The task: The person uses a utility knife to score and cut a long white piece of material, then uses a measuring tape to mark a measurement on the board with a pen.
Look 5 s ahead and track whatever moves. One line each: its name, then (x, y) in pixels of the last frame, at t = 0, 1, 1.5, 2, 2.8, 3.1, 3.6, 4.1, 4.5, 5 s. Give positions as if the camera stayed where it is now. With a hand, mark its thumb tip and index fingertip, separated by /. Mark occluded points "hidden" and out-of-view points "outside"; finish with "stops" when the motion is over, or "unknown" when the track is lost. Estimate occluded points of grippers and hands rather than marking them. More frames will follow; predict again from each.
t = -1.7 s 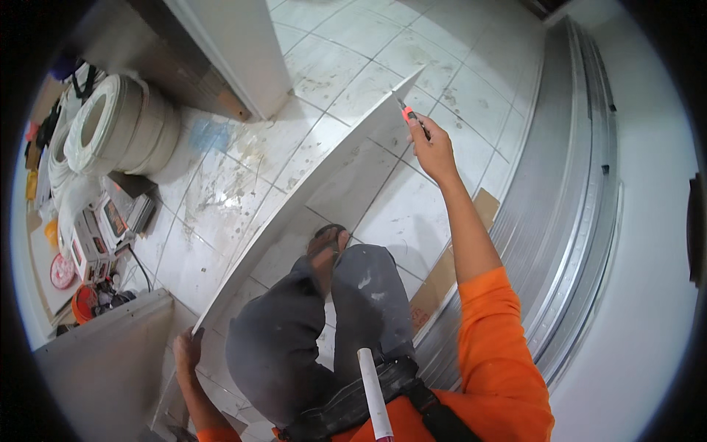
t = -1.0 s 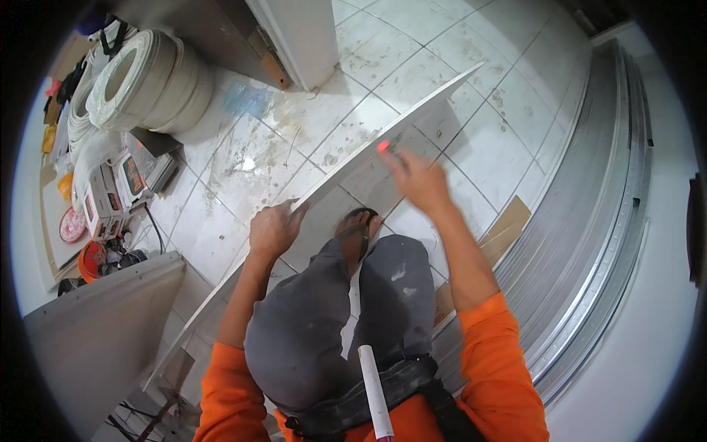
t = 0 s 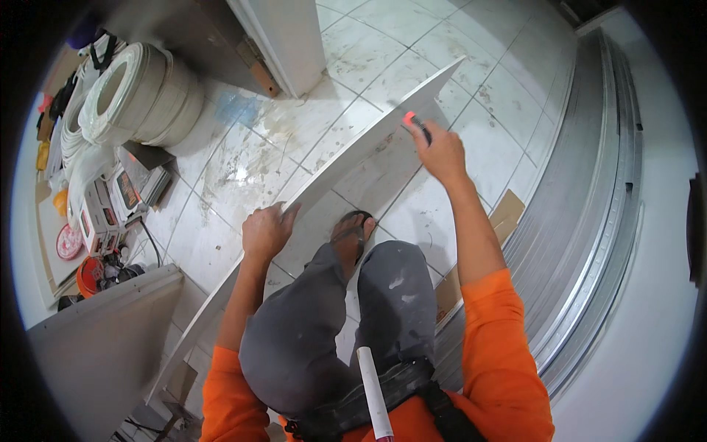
long white board: (298, 219) (298, 208) (295, 214) (299, 212) (282, 229) (256, 243) (249, 253) (243, 256) (246, 254) (250, 248)
pink and black utility knife: (416, 124) (446, 87) (455, 84) (485, 75) (435, 207) (413, 245) (398, 270) hidden hidden hidden
left hand: (297, 208)/(280, 214) (289, 213)/(274, 215) (289, 218)/(276, 218) (288, 217)/(276, 216) (276, 228)/(261, 229) (231, 263)/(222, 260) stops
right hand: (407, 131)/(414, 132) (449, 93)/(457, 97) (456, 85)/(463, 92) (477, 81)/(483, 89) (433, 197)/(432, 206) (407, 231)/(415, 228) (293, 190)/(287, 184) (295, 185)/(287, 184) (291, 187)/(285, 179) (292, 185)/(289, 174)

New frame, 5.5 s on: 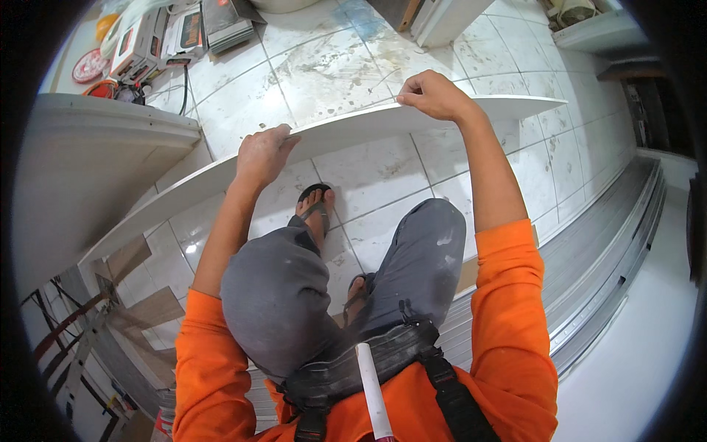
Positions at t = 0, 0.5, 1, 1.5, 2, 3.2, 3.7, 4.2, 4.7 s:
pink and black utility knife: hidden hidden hidden hidden (446, 220) (419, 152) (417, 154) (422, 154) (411, 155)
left hand: (295, 140)/(283, 139) (295, 140)/(281, 145) (296, 141)/(282, 147) (295, 142)/(281, 147) (291, 145)/(277, 150) (300, 157)/(284, 156) stops
right hand: (401, 98)/(407, 100) (404, 88)/(409, 87) (393, 109)/(387, 103) (401, 108)/(398, 102) (440, 231)/(456, 229) (416, 153)/(423, 132) (416, 154)/(422, 133) (419, 155)/(425, 135) (412, 152)/(417, 134)

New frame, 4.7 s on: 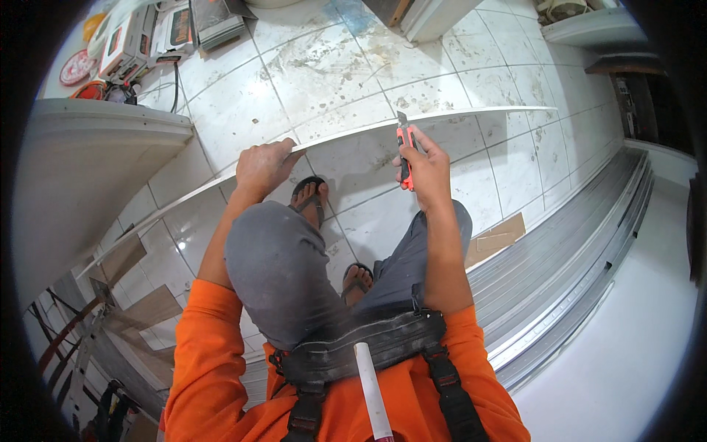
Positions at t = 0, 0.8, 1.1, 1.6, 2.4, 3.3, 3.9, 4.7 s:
long white board: (309, 145) (307, 144) (306, 144) (303, 147) (299, 149) (294, 151) (292, 153) (259, 169)
pink and black utility knife: (405, 151) (400, 154) (400, 152) (387, 157) (375, 164) (393, 113) (346, 114) (403, 110)
left hand: (300, 155)/(285, 152) (302, 153)/(283, 156) (302, 153)/(284, 156) (303, 153)/(285, 157) (303, 154)/(287, 156) (302, 155)/(289, 154) (302, 156)/(289, 156) (304, 147)/(297, 144)
right hand: (405, 148)/(409, 129) (399, 149)/(405, 130) (396, 149)/(402, 129) (386, 154)/(391, 134) (374, 158)/(378, 138) (380, 125)/(388, 127) (348, 130)/(359, 126) (410, 130)/(404, 107)

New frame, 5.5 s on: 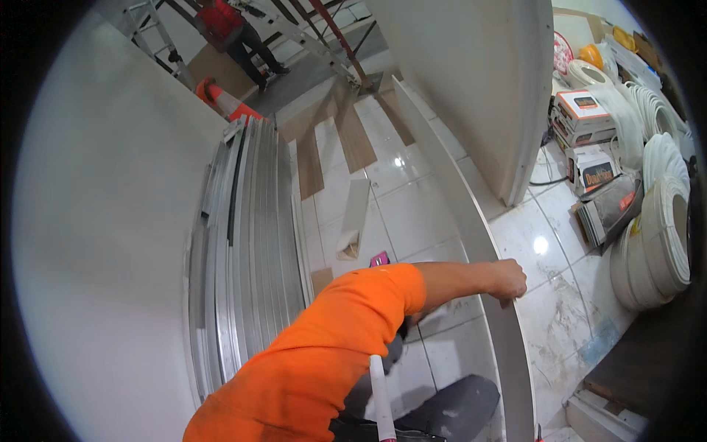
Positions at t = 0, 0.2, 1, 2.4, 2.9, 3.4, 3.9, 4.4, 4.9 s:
long white board: (484, 260) (472, 294) (471, 326) (470, 311) stops
pink and black utility knife: (539, 434) (538, 434) (534, 431) (468, 320) (461, 319) (460, 314) stops
pink and teal tape measure: (380, 261) (380, 261) (380, 261) (379, 258) (375, 260) (432, 289) (470, 337) (499, 440) (512, 397)
left hand: (501, 305)/(503, 292) (498, 368)/(506, 354) (513, 413)/(531, 396) (380, 280)/(380, 253) (380, 269)/(375, 251) (432, 285)/(440, 287) (423, 255)/(428, 259) (412, 219)/(415, 217) (454, 263)/(457, 265)
right hand: outside outside (519, 438)/(527, 440) (468, 326)/(477, 324) (464, 319)/(463, 316) (422, 302)/(437, 280) (468, 345)/(475, 339) outside (509, 388)/(509, 399)

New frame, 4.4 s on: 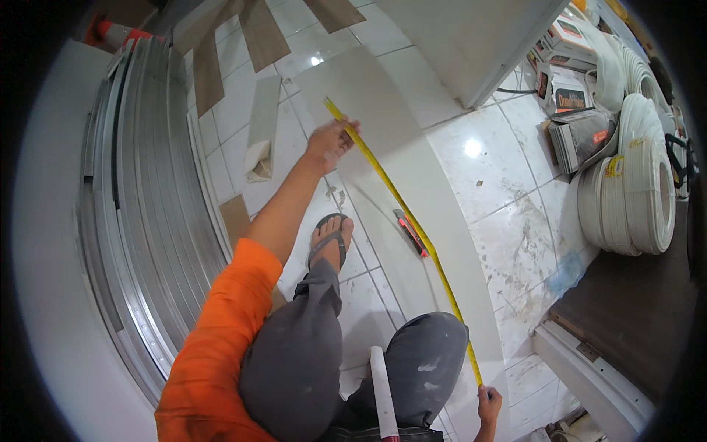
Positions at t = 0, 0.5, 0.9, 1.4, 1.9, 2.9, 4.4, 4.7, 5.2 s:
pink and black utility knife: (412, 233) (412, 233) (412, 233) (412, 233) (412, 233) (412, 233) (434, 334) (475, 376) (459, 409)
pink and teal tape measure: (486, 396) (483, 331) (491, 322) (488, 318) (502, 314) (495, 413) (490, 423) stops
left hand: (345, 119)/(348, 117) (406, 176)/(407, 177) (368, 190)/(368, 193) (309, 229)/(311, 226) (388, 186)/(376, 158) (404, 162)/(389, 132) (415, 344)/(415, 336) (466, 376)/(476, 368) (448, 409)/(460, 404)
right hand: (481, 386)/(481, 393) (478, 320)/(477, 331) (486, 313)/(488, 322) (484, 310)/(488, 317) (498, 308)/(503, 314) (491, 407)/(495, 410) (488, 417)/(493, 424) stops

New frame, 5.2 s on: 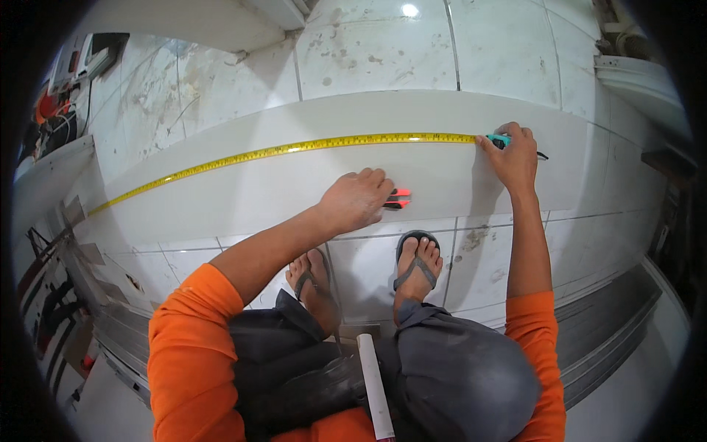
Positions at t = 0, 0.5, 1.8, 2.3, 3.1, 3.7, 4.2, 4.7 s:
pink and black utility knife: (389, 199) (390, 201) (390, 201) (390, 201) (390, 201) (390, 201) (382, 201) (439, 190)
pink and teal tape measure: (498, 140) (499, 143) (518, 142) (523, 142) (596, 162) (604, 166) (598, 166) (598, 166)
left hand: (377, 216)/(382, 191) (342, 166)/(357, 133) (361, 171)/(370, 136) (355, 172)/(361, 135) (344, 176)/(345, 138) (352, 175)/(350, 138) (353, 173)/(357, 135) (354, 170)/(362, 133)
right hand: (481, 140)/(501, 135) (480, 140)/(498, 135) (510, 136)/(525, 126) (513, 137)/(525, 129) (583, 155)/(595, 157) (597, 161)/(616, 161) (390, 210)/(391, 190) (441, 199)/(442, 176)

